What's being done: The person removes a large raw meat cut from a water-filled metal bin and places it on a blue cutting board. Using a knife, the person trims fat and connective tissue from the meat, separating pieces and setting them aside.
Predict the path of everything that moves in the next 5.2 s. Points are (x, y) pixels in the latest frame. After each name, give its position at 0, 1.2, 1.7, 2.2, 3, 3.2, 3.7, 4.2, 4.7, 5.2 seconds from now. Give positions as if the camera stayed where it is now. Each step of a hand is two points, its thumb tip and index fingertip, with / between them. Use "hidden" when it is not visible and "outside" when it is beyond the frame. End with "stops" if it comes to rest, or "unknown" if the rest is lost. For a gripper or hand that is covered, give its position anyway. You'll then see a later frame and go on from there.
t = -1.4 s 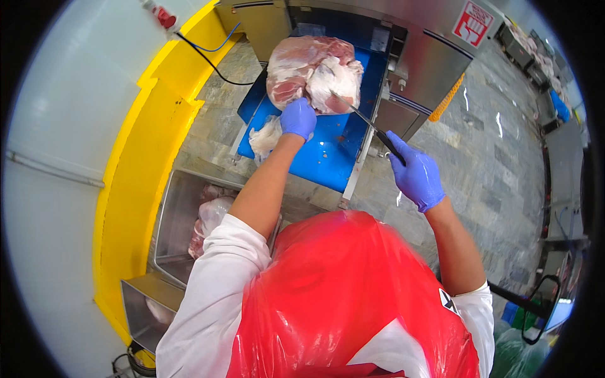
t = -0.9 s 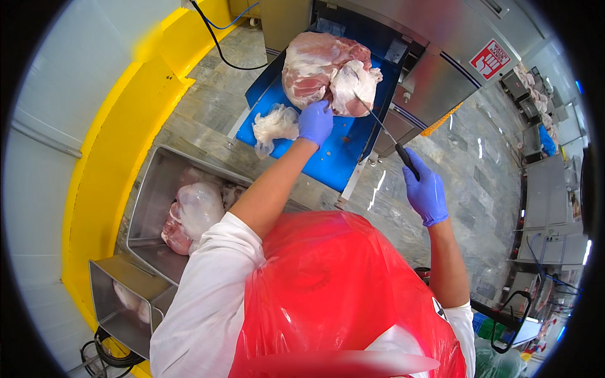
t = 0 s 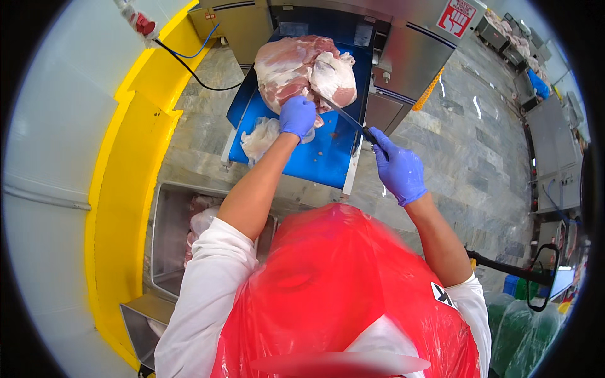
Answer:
black-handled knife: (359, 128) (347, 114) hidden hidden (355, 126) (360, 129) (350, 128) (344, 117) (338, 126) (321, 133)
large raw meat cut: (304, 76) (304, 74) (296, 71) (303, 72) (308, 74) (311, 73) (293, 81) (294, 83) (286, 85) (283, 83)
left hand: (309, 103)/(307, 107) (313, 120)/(308, 118) (308, 118)/(305, 118) (307, 116)/(306, 115) (312, 125)/(310, 120) (303, 101)/(290, 101) (297, 43)/(277, 35) (291, 45)/(270, 40) (276, 43)/(261, 49) (274, 41)/(263, 48)
right hand: (377, 148)/(373, 131) (358, 140)/(355, 122) (347, 91)/(341, 84) (360, 113)/(359, 101) (365, 146)/(361, 134) (368, 146)/(366, 133) (364, 149)/(359, 141) (354, 132)/(352, 128) (336, 157)/(340, 143) (314, 168)/(327, 149)

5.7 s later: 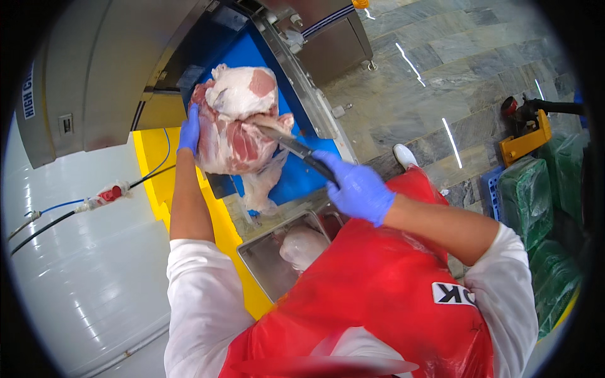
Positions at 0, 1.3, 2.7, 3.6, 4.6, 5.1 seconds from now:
black-handled knife: (298, 148) (263, 92) (296, 136) (293, 151) (291, 158) (297, 164)
left hand: (193, 104)/(194, 117) (205, 104)/(194, 115) (204, 99)/(199, 107) (192, 104)/(197, 114) stops
right hand: (333, 183)/(325, 156) (285, 77)/(276, 80) (334, 155)/(318, 131) (306, 176)/(310, 156) (295, 185)/(303, 180) (319, 198)/(323, 193)

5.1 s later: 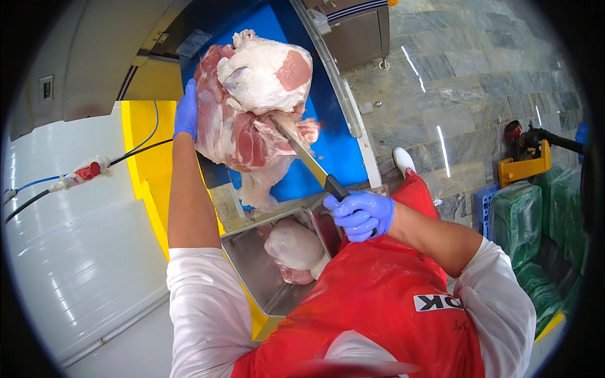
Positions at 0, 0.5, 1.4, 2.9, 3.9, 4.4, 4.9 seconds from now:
black-handled knife: (314, 167) (316, 143) (311, 163) (221, 120) (334, 102) (339, 115) (362, 123)
large raw meat cut: (253, 101) (250, 90) (248, 94) (260, 84) (257, 92) (238, 90) (241, 85)
left hand: (187, 81)/(202, 93) (187, 89)/(192, 98) (186, 87)/(197, 97) (196, 82)/(196, 83) (192, 86)/(194, 84) (252, 122)/(250, 124) (293, 104)/(288, 102)
right hand: (334, 210)/(341, 206) (322, 177)/(329, 172) (315, 205)/(323, 199) (235, 86)/(234, 85) (396, 117)/(348, 96) (394, 127)/(353, 108) (430, 146)/(395, 120)

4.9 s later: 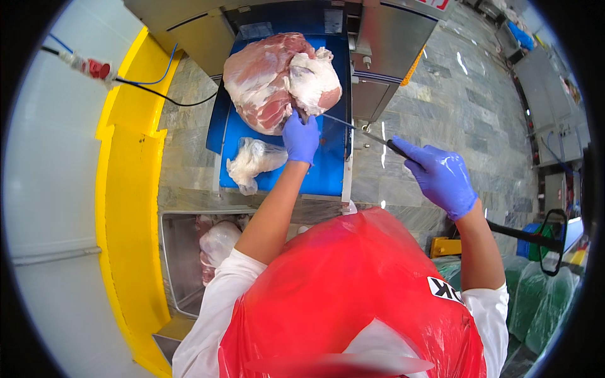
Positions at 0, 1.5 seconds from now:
black-handled knife: (374, 137) (268, 64)
left hand: (311, 116)/(305, 113) (287, 121)/(287, 124)
right hand: (411, 165)/(397, 142) (285, 84)/(297, 70)

